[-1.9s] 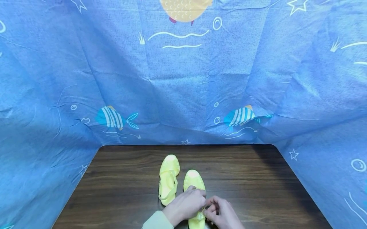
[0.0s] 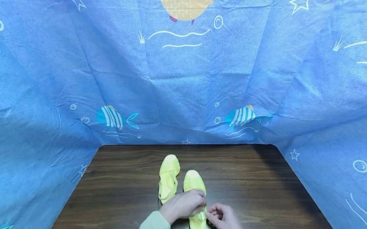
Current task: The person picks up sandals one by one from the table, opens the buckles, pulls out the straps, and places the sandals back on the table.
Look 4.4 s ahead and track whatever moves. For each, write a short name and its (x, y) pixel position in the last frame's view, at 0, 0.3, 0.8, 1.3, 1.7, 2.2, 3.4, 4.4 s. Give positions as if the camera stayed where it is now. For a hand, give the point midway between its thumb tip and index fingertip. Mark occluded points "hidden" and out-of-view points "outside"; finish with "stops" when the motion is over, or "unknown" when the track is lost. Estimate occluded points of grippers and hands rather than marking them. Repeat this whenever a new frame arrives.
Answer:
left hand: (203, 213) (203, 213) (204, 213) (205, 215) (205, 215) (205, 210) (206, 207) (198, 206)
right hand: (207, 216) (207, 217) (206, 215) (206, 214) (206, 212) (205, 212) (203, 212) (202, 210)

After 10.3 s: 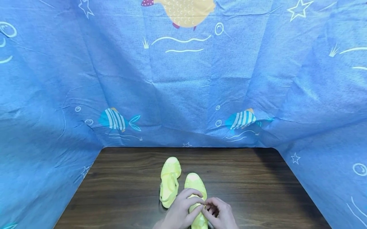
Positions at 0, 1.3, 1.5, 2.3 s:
yellow sandal: (197, 203) (197, 202) (197, 201) (198, 189)
left hand: (204, 207) (192, 212) (194, 211) (198, 206)
right hand: (203, 210) (202, 218) (202, 218) (197, 204)

